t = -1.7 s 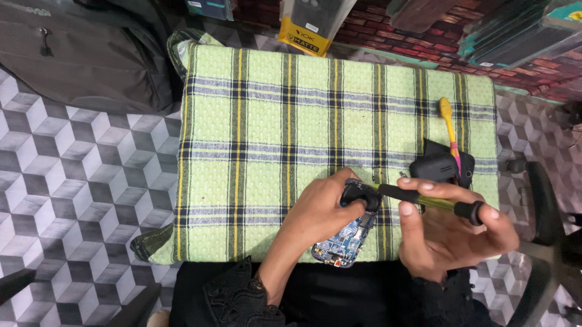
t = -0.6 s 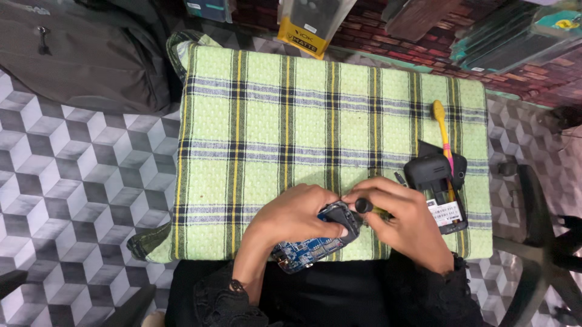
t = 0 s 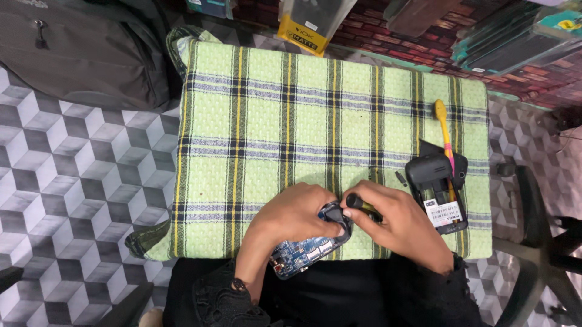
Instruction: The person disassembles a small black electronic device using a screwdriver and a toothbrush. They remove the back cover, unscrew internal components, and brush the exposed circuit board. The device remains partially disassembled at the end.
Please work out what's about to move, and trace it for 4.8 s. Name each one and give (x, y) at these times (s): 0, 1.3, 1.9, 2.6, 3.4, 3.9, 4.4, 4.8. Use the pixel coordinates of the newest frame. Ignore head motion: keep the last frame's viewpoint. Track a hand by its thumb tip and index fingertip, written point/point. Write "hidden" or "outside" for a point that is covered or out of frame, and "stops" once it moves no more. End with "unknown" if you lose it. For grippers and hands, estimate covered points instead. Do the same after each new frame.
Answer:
black and green screwdriver: (366, 207) (372, 199) (396, 179) (390, 182) (400, 209) (402, 210) (457, 237) (436, 209)
blue circuit board with black speaker: (310, 243) (311, 244) (293, 178) (311, 190) (345, 205) (347, 206) (354, 192) (350, 194)
black phone front housing with screen: (311, 242) (312, 242) (293, 176) (311, 188) (345, 202) (347, 203) (353, 190) (349, 192)
left hand: (336, 236)/(322, 228) (339, 236)/(326, 228) (294, 142)/(298, 134) (325, 177)/(329, 163) (339, 215)/(365, 193) (340, 219)/(368, 193) (340, 207)/(375, 166) (345, 204)/(374, 155)
right hand: (345, 215)/(348, 204) (357, 196)/(350, 186) (385, 171)/(380, 164) (371, 173)/(372, 166) (355, 213)/(373, 186) (357, 215)/(375, 187) (525, 223)/(450, 210) (486, 227)/(428, 202)

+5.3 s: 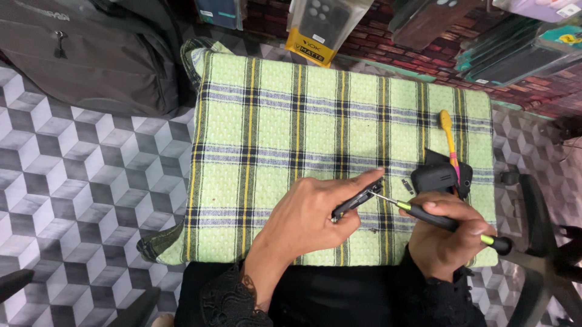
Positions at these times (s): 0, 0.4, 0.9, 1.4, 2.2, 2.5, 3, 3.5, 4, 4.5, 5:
black and green screwdriver: (440, 221) (440, 221) (434, 216) (449, 196) (451, 191) (417, 199) (406, 189) (381, 197) (419, 175) (418, 169) (385, 174)
blue circuit board with black speaker: (356, 201) (358, 204) (358, 204) (319, 193) (314, 190) (319, 188) (317, 186) (320, 189) (321, 195) (318, 189) (330, 186)
black phone front housing with screen: (356, 199) (357, 202) (357, 202) (318, 191) (313, 188) (318, 186) (316, 184) (320, 187) (322, 193) (318, 187) (330, 185)
left hand: (348, 212)/(381, 170) (351, 216)/(386, 173) (349, 216)/(386, 175) (327, 170)/(352, 132) (324, 166)/(333, 154) (351, 191)/(354, 172) (347, 186)/(335, 181) (346, 189)/(340, 183) (350, 177)/(347, 164) (332, 166)/(335, 155) (325, 179)/(327, 136)
right hand: (482, 231)/(428, 213) (480, 228)/(427, 213) (478, 215)/(423, 212) (479, 189)/(434, 187) (467, 170)/(437, 172) (426, 180)/(398, 183) (391, 192)/(388, 181) (352, 189)/(368, 193) (392, 174)/(402, 170) (404, 173)/(402, 162) (354, 186)/(370, 166)

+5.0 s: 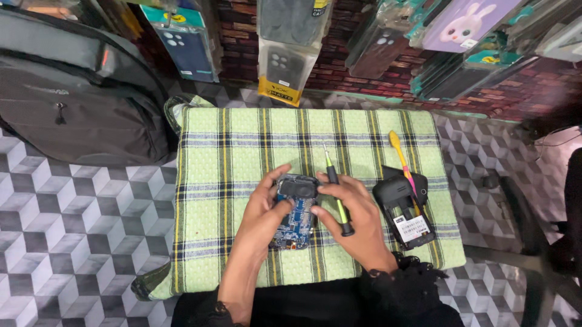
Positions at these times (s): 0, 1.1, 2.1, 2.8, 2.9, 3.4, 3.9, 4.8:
black and green screwdriver: (337, 195) (327, 199) (346, 198) (365, 196) (364, 196) (372, 206) (385, 213) (391, 232)
blue circuit board with black speaker: (295, 212) (309, 223) (300, 215) (311, 215) (311, 214) (312, 208) (310, 211) (305, 214)
black phone front housing with screen: (295, 211) (309, 221) (300, 213) (311, 213) (311, 212) (312, 206) (310, 210) (305, 212)
left hand: (291, 206)/(289, 168) (311, 214)/(316, 185) (293, 198)/(303, 175) (308, 198)/(311, 169) (306, 198)/(311, 169) (307, 200)/(311, 174) (306, 203)/(309, 173) (298, 200)/(303, 168)
right hand: (314, 209)/(323, 190) (326, 206)/(321, 194) (329, 198)/(335, 191) (346, 197)/(356, 191) (343, 198)/(355, 191) (345, 199)/(360, 197) (380, 210)/(374, 203) (403, 238)/(384, 232)

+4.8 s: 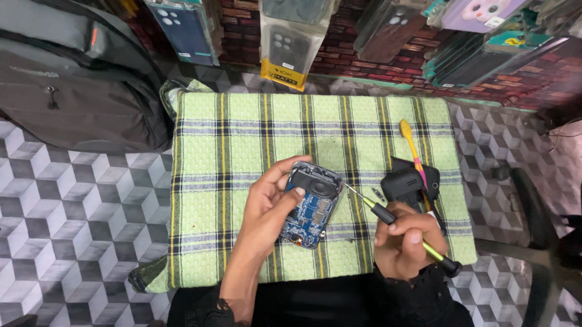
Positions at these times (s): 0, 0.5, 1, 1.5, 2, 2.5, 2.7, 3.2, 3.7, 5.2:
black and green screwdriver: (403, 229) (404, 236) (408, 215) (391, 193) (371, 211) (373, 196) (367, 199) (370, 203) (367, 201) (341, 200)
blue circuit board with black speaker: (310, 206) (312, 206) (312, 206) (315, 211) (327, 216) (320, 206) (321, 203) (320, 203) (320, 206) (315, 223)
black phone front housing with screen: (310, 204) (312, 205) (312, 204) (315, 209) (327, 214) (319, 204) (319, 201) (316, 201) (315, 204) (311, 219)
left hand: (303, 192)/(310, 158) (305, 193)/(312, 158) (306, 190)/(313, 158) (309, 197)/(316, 161) (324, 203)/(334, 172) (318, 196)/(324, 163) (318, 198)/(325, 167) (317, 197)/(327, 170) (316, 198)/(321, 175) (319, 206)/(321, 165)
right hand: (416, 236)/(395, 228) (415, 240)/(395, 234) (428, 214)/(405, 217) (411, 179)/(401, 192) (393, 189)/(388, 209) (331, 208)/(362, 199) (333, 201)/(353, 199) (333, 201)/(363, 207) (327, 206)/(360, 204) (324, 201)/(335, 197)

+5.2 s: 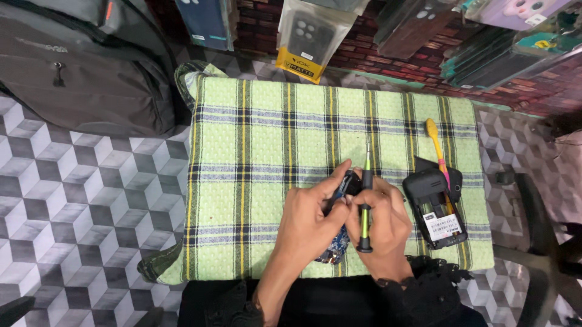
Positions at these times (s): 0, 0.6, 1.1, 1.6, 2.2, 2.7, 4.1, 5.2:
black and green screwdriver: (366, 198) (369, 197) (367, 196) (365, 229) (321, 230) (331, 232) (390, 280) (418, 270)
blue circuit board with black speaker: (338, 220) (339, 217) (336, 216) (320, 206) (316, 195) (320, 196) (334, 219) (335, 219)
black phone front housing with screen: (335, 215) (336, 215) (334, 213) (320, 204) (315, 194) (319, 195) (334, 217) (335, 217)
left hand: (344, 203)/(347, 160) (345, 200)/(351, 162) (338, 194)/(343, 160) (311, 183)/(309, 152) (311, 179)/(305, 144) (311, 182)/(307, 151) (323, 198)/(336, 154) (324, 199)/(338, 155)
right hand: (347, 197)/(361, 194) (350, 194)/(363, 199) (346, 190)/(362, 199) (372, 225)/(356, 231) (307, 230)/(316, 231) (321, 223)/(328, 214) (407, 294)/(384, 268) (443, 278)/(420, 262)

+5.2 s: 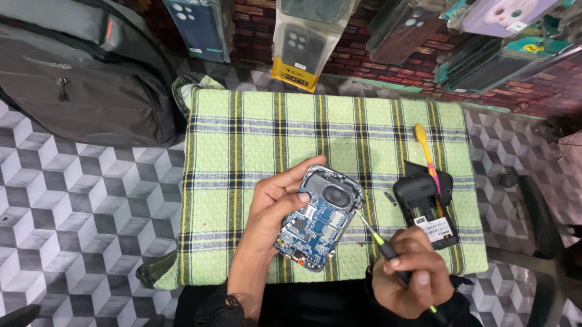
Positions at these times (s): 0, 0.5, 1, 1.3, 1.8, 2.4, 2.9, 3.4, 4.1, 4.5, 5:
black and green screwdriver: (401, 270) (418, 239) (408, 221) (403, 215) (425, 228) (395, 191) (431, 181) (422, 183) (355, 180) (345, 185) (332, 192)
blue circuit board with black speaker: (319, 221) (326, 223) (329, 221) (333, 217) (329, 214) (354, 206) (415, 192) (408, 191) (414, 203) stops
black phone front housing with screen: (319, 219) (326, 221) (328, 216) (332, 211) (325, 207) (316, 194) (314, 196) (312, 198) (318, 196) (318, 203) (328, 206)
left hand: (308, 201)/(321, 159) (316, 206)/(332, 165) (315, 202)/(336, 171) (307, 185)/(342, 164) (314, 188)/(335, 152) (314, 170)/(323, 146) (317, 199)/(321, 148) (307, 173)/(317, 158) (311, 184)/(317, 170) (313, 183)/(319, 181) (325, 193)/(331, 186)
right hand: (425, 277)/(403, 262) (433, 225)/(411, 238) (419, 201)/(410, 217) (412, 194)/(405, 210) (422, 236)/(410, 217) (349, 216)/(389, 171) (397, 197)/(424, 167) (383, 193)/(413, 167) (322, 221)/(347, 178) (319, 225)/(329, 191) (362, 204)/(359, 181)

